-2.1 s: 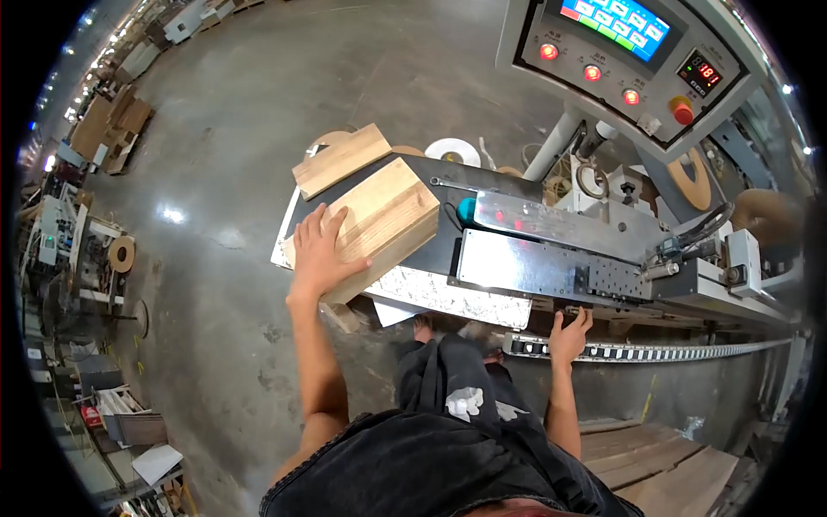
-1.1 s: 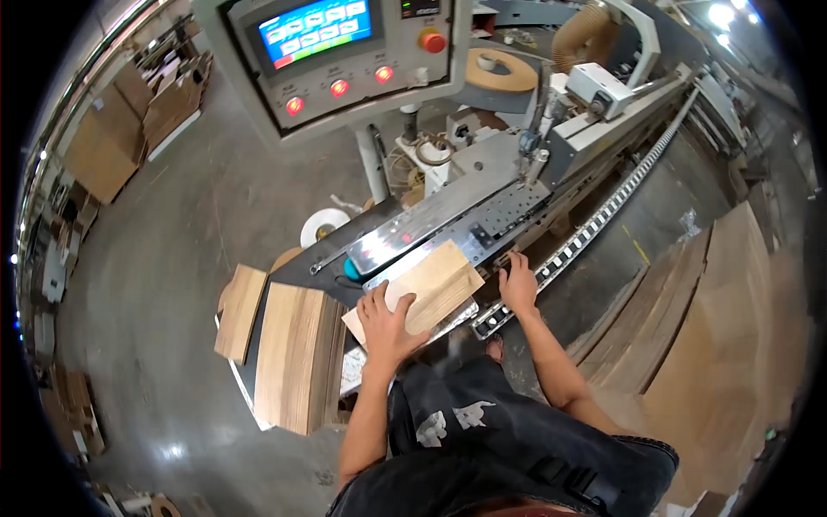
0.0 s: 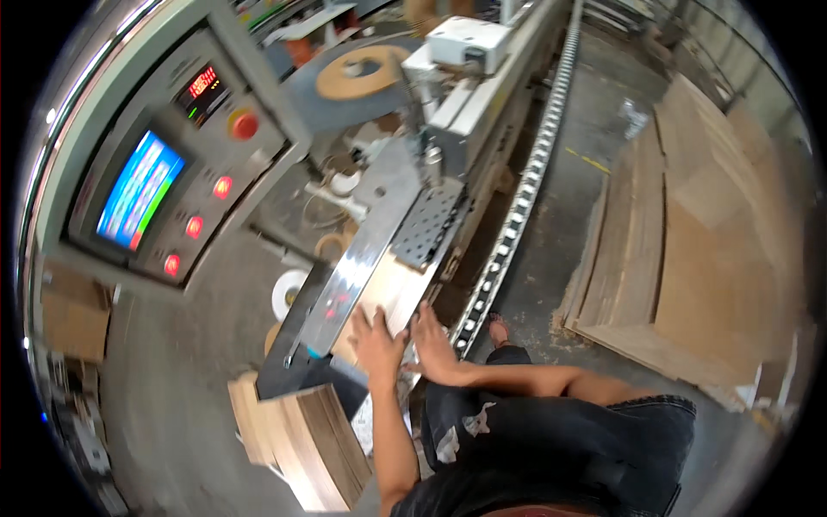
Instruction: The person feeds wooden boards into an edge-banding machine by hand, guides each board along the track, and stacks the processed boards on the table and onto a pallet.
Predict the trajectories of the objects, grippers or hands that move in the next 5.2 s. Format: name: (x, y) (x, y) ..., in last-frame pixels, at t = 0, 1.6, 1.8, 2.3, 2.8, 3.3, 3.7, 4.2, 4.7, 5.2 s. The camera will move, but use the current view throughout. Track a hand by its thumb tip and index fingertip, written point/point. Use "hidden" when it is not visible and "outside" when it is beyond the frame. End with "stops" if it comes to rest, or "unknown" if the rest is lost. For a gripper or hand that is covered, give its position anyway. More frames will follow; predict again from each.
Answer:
light wooden board: (385, 302) (445, 244) (446, 240) hidden hidden hidden hidden hidden hidden hidden
light wooden board: (300, 452) (300, 452) (300, 452) (300, 452) (296, 453) (295, 436) (383, 353) (382, 315) (388, 303) (411, 274)
left hand: (404, 333)/(378, 308) (400, 328)/(368, 328) (403, 323)/(368, 324) (393, 345)/(366, 340) (337, 453)/(288, 452) (342, 450)/(292, 438) (412, 368)/(380, 342) (413, 330)/(385, 309) (412, 321)/(385, 297) (401, 313)/(378, 299)
right hand: (406, 362)/(417, 313) (440, 261)/(461, 219) (449, 234)/(473, 191) (446, 270)/(450, 235) (444, 297)/(443, 267) (447, 291)/(448, 264) (452, 290)/(454, 264) (440, 307)/(450, 275) (410, 345)/(420, 298) (412, 325)/(434, 277)

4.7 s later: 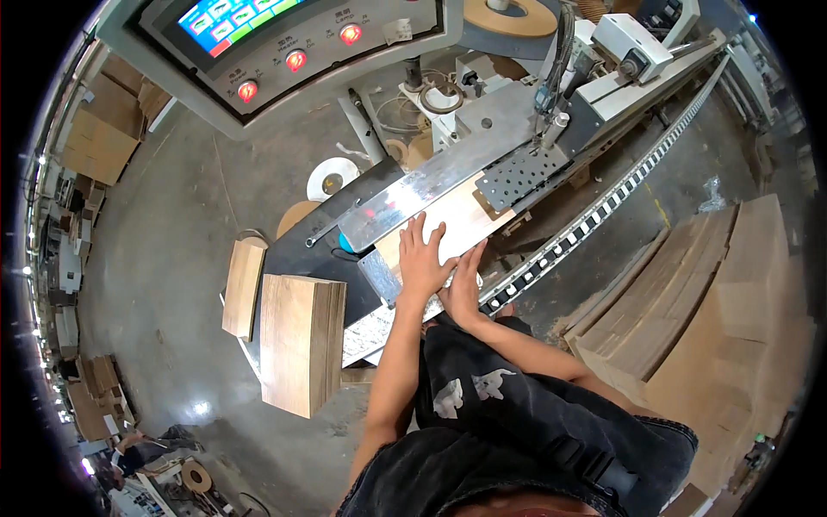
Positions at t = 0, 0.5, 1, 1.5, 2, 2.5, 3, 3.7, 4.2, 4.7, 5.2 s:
light wooden board: (443, 233) (478, 215) (508, 211) (530, 197) hidden hidden hidden hidden hidden hidden hidden
light wooden board: (286, 344) (286, 344) (286, 344) (286, 344) (286, 344) (289, 344) (284, 351) (448, 270) (436, 239) (442, 234) (463, 218)
left hand: (454, 260)/(441, 225) (450, 248)/(432, 224) (454, 254)/(421, 227) (447, 239)/(419, 224) (445, 274)/(422, 257) (318, 355)/(270, 348) (314, 372)/(270, 349) (457, 300)/(434, 260) (438, 279)/(421, 248) (448, 265)/(431, 237) (457, 267)/(413, 231)
right hand: (439, 282)/(474, 243) (451, 264)/(493, 229) (482, 234)/(522, 204) (526, 195)/(561, 169) (524, 206)/(530, 202) (467, 271)/(473, 265) (472, 260)/(481, 252) (501, 268)/(522, 244) (453, 283)/(483, 244) (442, 264)/(483, 227) (467, 244)/(507, 206)

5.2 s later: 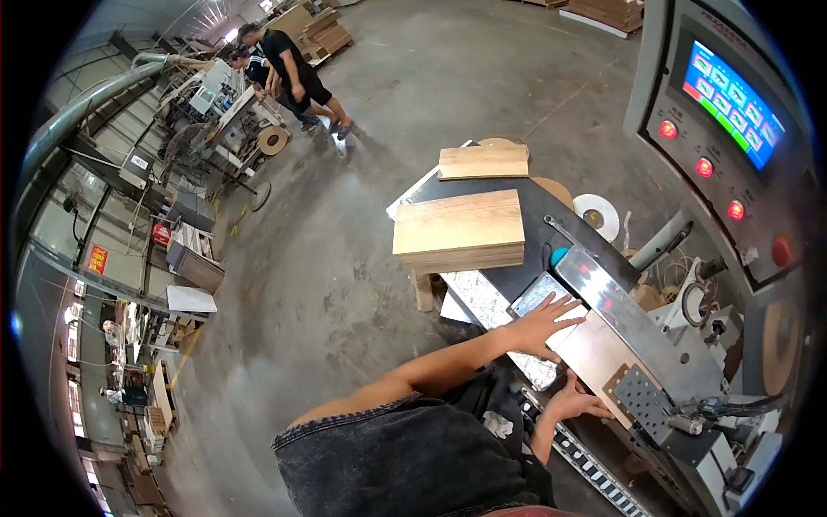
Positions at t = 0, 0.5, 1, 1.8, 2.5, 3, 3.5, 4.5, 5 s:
light wooden board: (601, 361) (619, 389) (637, 425) hidden hidden hidden hidden hidden hidden
light wooden board: (459, 221) (459, 221) (459, 221) (456, 224) (467, 224) (549, 334) (582, 340) (603, 361) (619, 393)
left hand: (556, 365)/(583, 317) (559, 362)/(580, 311) (564, 359)/(581, 307) (488, 251)/(488, 207) (456, 255)/(475, 209) (522, 364)/(563, 331) (561, 363)/(593, 341) (549, 352)/(570, 316) (557, 355)/(572, 314)
right hand: (575, 369)/(613, 399) (604, 397)/(637, 424) (634, 425)/(654, 454) (589, 394)/(593, 402) (598, 401)/(602, 410) (604, 432)/(615, 438) (555, 367)/(587, 385) (567, 361)/(604, 398) (604, 394)/(636, 420)

